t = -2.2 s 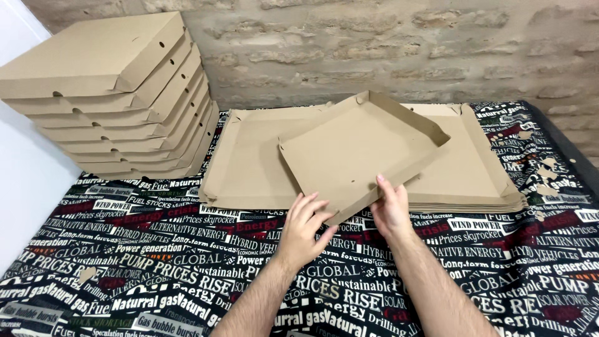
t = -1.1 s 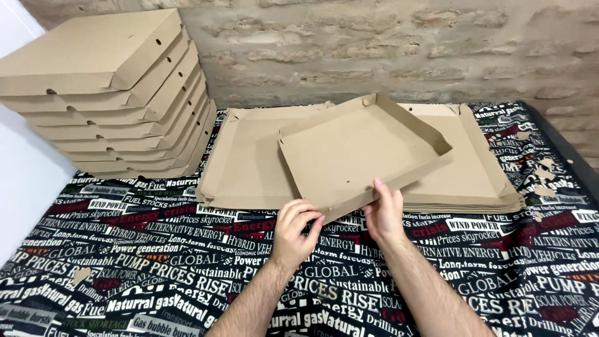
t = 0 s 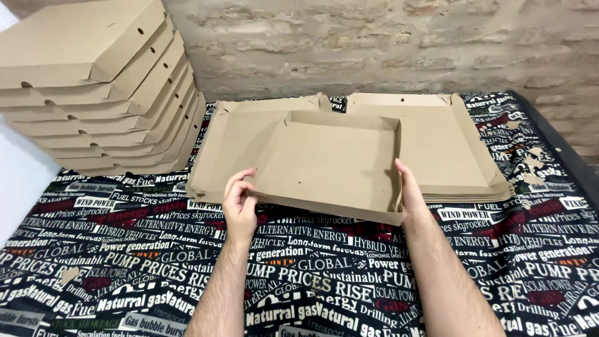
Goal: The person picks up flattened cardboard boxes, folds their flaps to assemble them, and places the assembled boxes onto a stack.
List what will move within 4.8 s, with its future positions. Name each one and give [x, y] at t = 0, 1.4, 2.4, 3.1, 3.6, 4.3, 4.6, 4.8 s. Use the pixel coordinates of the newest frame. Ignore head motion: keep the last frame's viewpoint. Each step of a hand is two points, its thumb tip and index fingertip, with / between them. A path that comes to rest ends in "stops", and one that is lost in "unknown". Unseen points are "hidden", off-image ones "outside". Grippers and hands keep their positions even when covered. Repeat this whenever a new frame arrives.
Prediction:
brown cardboard pizza box base: [328, 167] [265, 167] [263, 169] [274, 165] stops
brown cardboard pizza box lid: [429, 147] [429, 147] [427, 146] [430, 141] [441, 130] [466, 137] [469, 138] [470, 140]
left hand: [253, 197]/[254, 194] [195, 219]/[193, 216] [186, 212]/[188, 208] [385, 214]/[388, 207] [389, 215]/[387, 208] [375, 165]/[373, 162] [374, 159]/[370, 161] [380, 165]/[378, 164]
right hand: [398, 164]/[385, 175] [385, 198]/[385, 182] [395, 185]/[394, 179] [398, 184]/[398, 178] [412, 167]/[413, 164] [425, 157]/[430, 161] [422, 158]/[428, 162] [417, 160]/[423, 164]

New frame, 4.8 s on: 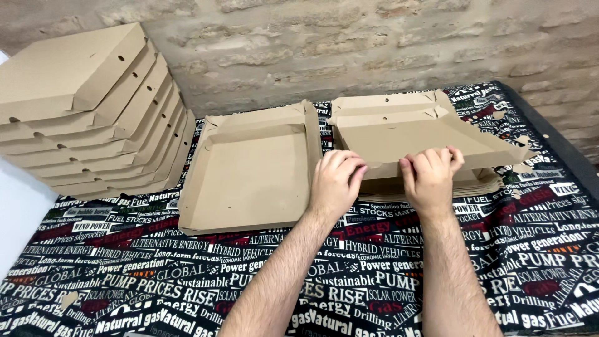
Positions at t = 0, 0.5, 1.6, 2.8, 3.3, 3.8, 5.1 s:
brown cardboard pizza box lid: [414, 143] [409, 140] [337, 155] [362, 134] [358, 138] [336, 166] [353, 135]
left hand: [364, 167]/[362, 166] [365, 176]/[357, 162] [256, 192]/[244, 171] [315, 207]/[312, 206] [301, 201]/[294, 199] [255, 196]/[244, 180] [319, 207]/[315, 208]
right hand: [402, 159]/[408, 162] [391, 166]/[401, 165] [412, 150]/[392, 159] [377, 170]/[378, 167] [397, 171]/[377, 146] [412, 157]/[403, 164] [383, 167]/[383, 160]

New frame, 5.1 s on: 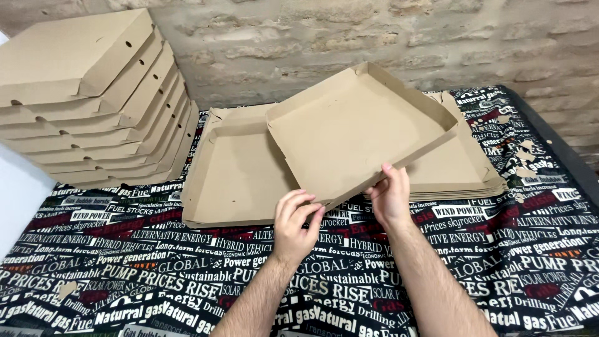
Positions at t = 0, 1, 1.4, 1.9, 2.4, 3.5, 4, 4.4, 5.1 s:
brown cardboard pizza box lid: [360, 134] [335, 163] [361, 131] [360, 130] [363, 128] [413, 105] [367, 79] [267, 100] [244, 151]
left hand: [323, 206]/[319, 206] [247, 195]/[243, 189] [318, 214]/[306, 190] [316, 206]/[314, 206] [312, 204]/[310, 201] [214, 232]/[176, 203] [215, 227]/[199, 215] [225, 228]/[209, 221] [220, 228]/[193, 210]
right hand: [387, 167]/[387, 160] [407, 157]/[394, 162] [389, 165]/[388, 162] [380, 167]/[382, 160] [380, 166]/[382, 157] [446, 150]/[449, 152] [380, 113]/[398, 87] [284, 127]/[283, 96] [252, 181]/[245, 158]

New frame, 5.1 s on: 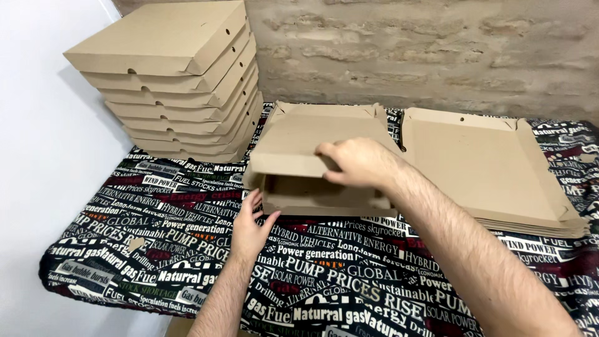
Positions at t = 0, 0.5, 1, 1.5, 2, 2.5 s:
brown cardboard pizza box base: [318, 190] [326, 166] [332, 167] [328, 168] hidden hidden
brown cardboard pizza box lid: [323, 145] [329, 163] [332, 165] [327, 166] [322, 163] [332, 156]
left hand: [278, 215]/[256, 193] [277, 216]/[272, 191] [277, 218]/[269, 192] [269, 210]/[266, 195] [264, 197]/[240, 195] [305, 198]/[293, 193]
right hand: [326, 175]/[321, 152] [334, 216]/[329, 192] [396, 216]/[397, 206] [388, 200]/[393, 206] [381, 201]/[389, 203] [412, 191]/[406, 175]

